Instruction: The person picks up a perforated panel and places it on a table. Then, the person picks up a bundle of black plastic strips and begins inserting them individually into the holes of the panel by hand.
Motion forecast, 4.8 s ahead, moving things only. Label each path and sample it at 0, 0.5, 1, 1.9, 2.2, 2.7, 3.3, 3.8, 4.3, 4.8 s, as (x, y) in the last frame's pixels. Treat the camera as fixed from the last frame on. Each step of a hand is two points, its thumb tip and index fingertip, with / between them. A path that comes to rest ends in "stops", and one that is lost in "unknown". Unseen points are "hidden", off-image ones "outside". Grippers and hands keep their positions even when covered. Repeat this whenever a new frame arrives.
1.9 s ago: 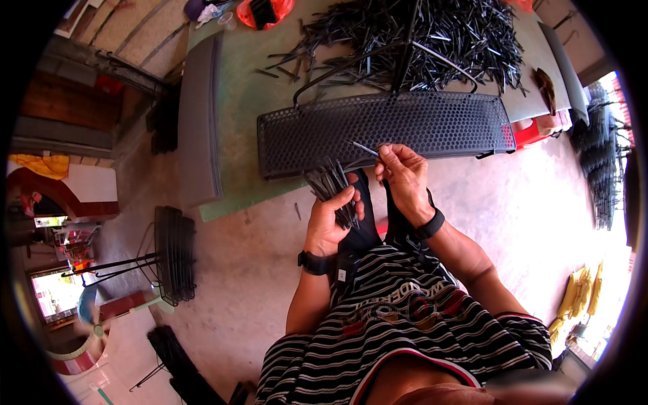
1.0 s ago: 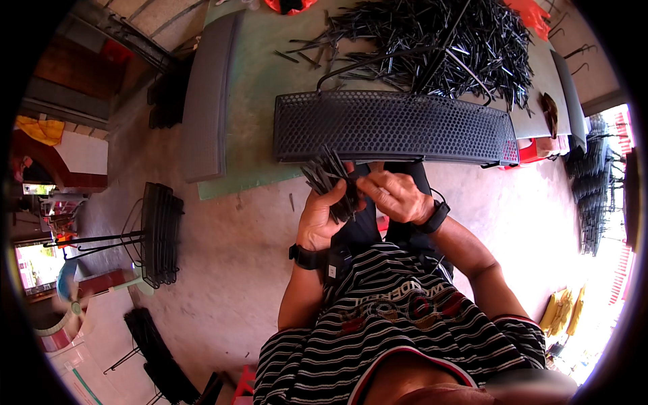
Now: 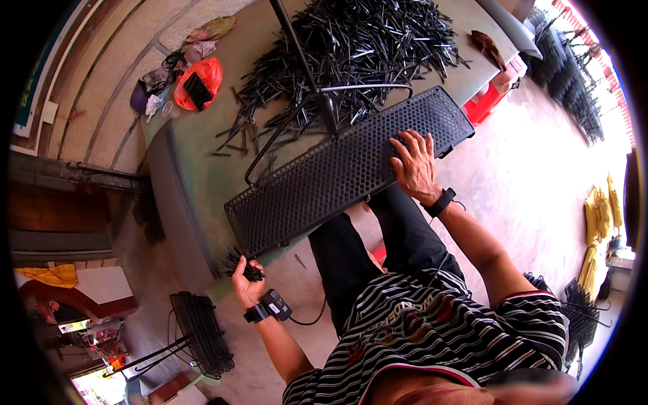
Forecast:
bundle of black plastic strips: (244, 267) (247, 274) (266, 278) (266, 264) (270, 263) (266, 267) (265, 266) (253, 267) (250, 266) (247, 266)
black plastic strip: hidden hidden hidden (277, 253) (279, 250) (266, 244) (271, 251) (229, 209) (232, 206) (233, 205)
left hand: (241, 255)/(243, 257) (251, 262)/(246, 259) (282, 269)/(270, 263) (277, 259)/(275, 253) (281, 256)/(279, 251) (273, 258)/(271, 253) (275, 260)/(271, 255) (264, 261)/(261, 258) (260, 259)/(258, 258) (257, 259)/(255, 257)
right hand: (395, 158)/(394, 140) (401, 153)/(395, 138) (285, 258)/(271, 261) (266, 238)/(269, 237) (268, 238)/(273, 240) (283, 253)/(269, 247) (264, 242)/(269, 240) (230, 199)/(226, 192) (233, 199)/(228, 193) (235, 207)/(237, 201)

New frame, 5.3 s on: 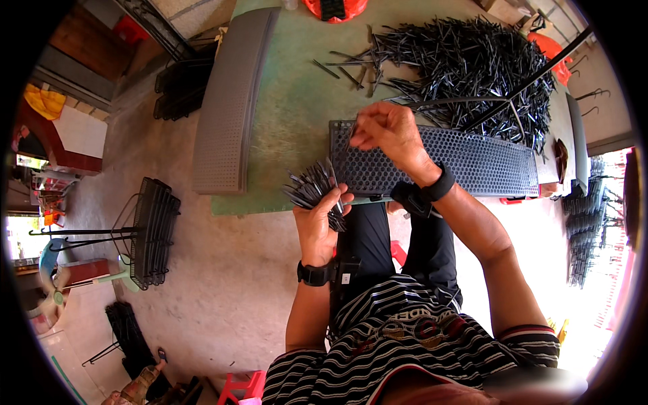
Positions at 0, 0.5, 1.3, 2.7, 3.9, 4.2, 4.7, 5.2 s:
bundle of black plastic strips: (319, 191) (315, 192) (320, 195) (324, 195) (324, 196) (323, 196) (331, 199) (329, 200)
black plastic strip: (353, 133) (352, 117) hidden hidden hidden hidden hidden hidden
left hand: (338, 189)/(333, 183) (336, 191)/(329, 184) (341, 193)/(335, 186) (345, 192)/(335, 181) (344, 195)/(338, 191) (344, 194)/(340, 189) (352, 198)/(348, 189) (348, 199)/(347, 190)
right hand: (361, 120)/(359, 121) (361, 110)/(359, 101) (365, 109)/(373, 98) (361, 112)/(367, 110) (346, 122)/(346, 119) (342, 135)/(344, 130) (361, 111)/(361, 107) (344, 118)/(345, 114)

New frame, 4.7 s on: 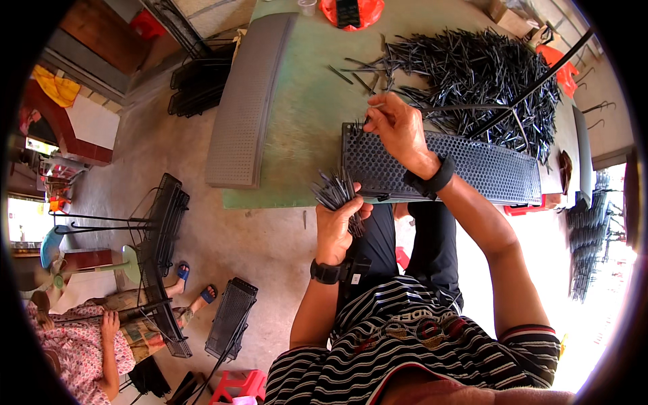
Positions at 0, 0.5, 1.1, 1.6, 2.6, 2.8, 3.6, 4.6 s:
bundle of black plastic strips: (340, 196) (339, 198) (343, 197) (347, 198) (348, 199) (344, 201) (329, 199) (305, 214)
left hand: (361, 197)/(357, 188) (356, 197)/(356, 189) (363, 200)/(361, 192) (366, 201)/(365, 195) (367, 202)/(365, 194) (362, 203)/(361, 195) (349, 202)/(349, 194) (323, 212)/(318, 202)
right hand: (373, 113)/(372, 111) (356, 121)/(357, 117) (346, 149)/(348, 144) (368, 112)/(365, 111) (357, 138)/(358, 140) (366, 113)/(370, 106) (357, 126)/(356, 124) (353, 121)/(355, 109)

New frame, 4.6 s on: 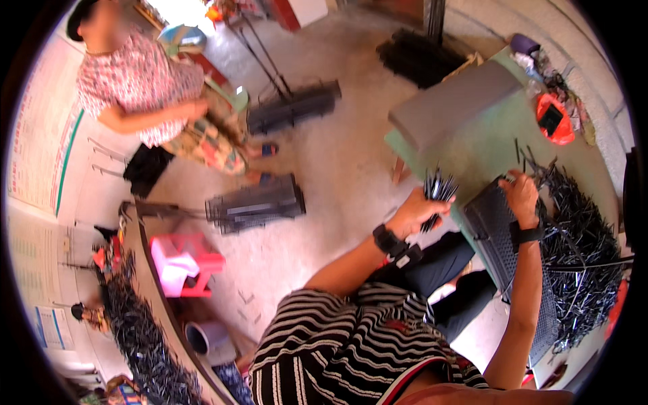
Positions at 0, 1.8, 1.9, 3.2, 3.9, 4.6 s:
bundle of black plastic strips: (437, 194) (444, 240) (443, 241) (439, 238) (457, 239) (468, 241)
left hand: (449, 204)/(451, 197) (453, 254)/(457, 252) (452, 253)/(456, 251) (449, 253)/(453, 251) (463, 255)/(469, 249) (471, 256)/(474, 253)
right hand: (505, 180)/(512, 175) (455, 212)/(447, 209) (454, 211)/(447, 208) (450, 210)/(443, 207) (491, 241)/(488, 234) (499, 220)/(495, 222)

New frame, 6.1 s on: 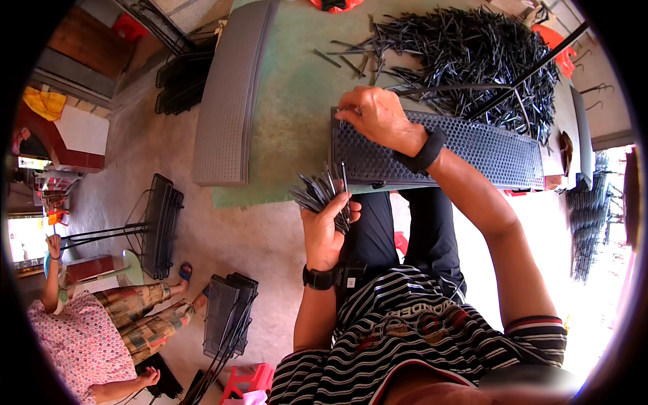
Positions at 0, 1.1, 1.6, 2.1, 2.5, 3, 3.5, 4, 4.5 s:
bundle of black plastic strips: (327, 195) (340, 194) (341, 194) (337, 187) (340, 188) (338, 187) (340, 190) (332, 188) (331, 186)
left hand: (344, 195)/(341, 186) (360, 191)/(357, 184) (354, 186)/(359, 183) (343, 178)/(349, 173) (364, 183)/(364, 176) (357, 182)/(355, 177) (363, 188)/(357, 182) (352, 185)/(347, 180) (352, 185)/(349, 181)
right hand: (345, 113)/(348, 108) (352, 175)/(354, 177) (355, 175)/(355, 175) (367, 213)/(361, 193) (361, 162)/(363, 168) (361, 160)/(357, 157) (368, 166)/(365, 160) (394, 107)/(397, 94) (379, 97)/(383, 86)

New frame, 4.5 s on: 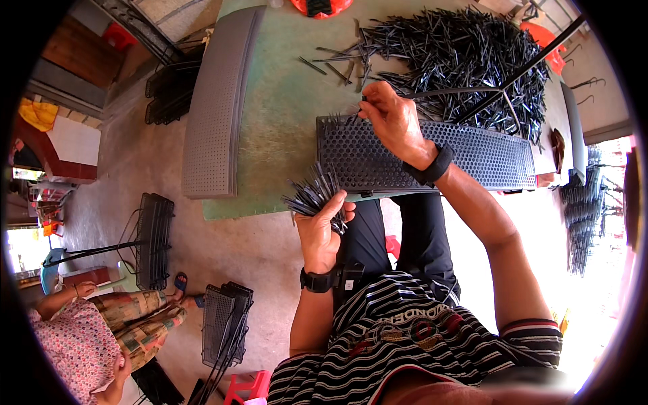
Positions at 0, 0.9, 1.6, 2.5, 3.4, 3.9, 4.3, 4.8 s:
right hand: (365, 106)/(369, 94) (344, 177)/(351, 171) (376, 112)/(375, 103) (363, 119)/(360, 111) (359, 120)/(358, 113) (353, 109)/(354, 98) (340, 148)/(342, 140) (354, 110)/(355, 98)

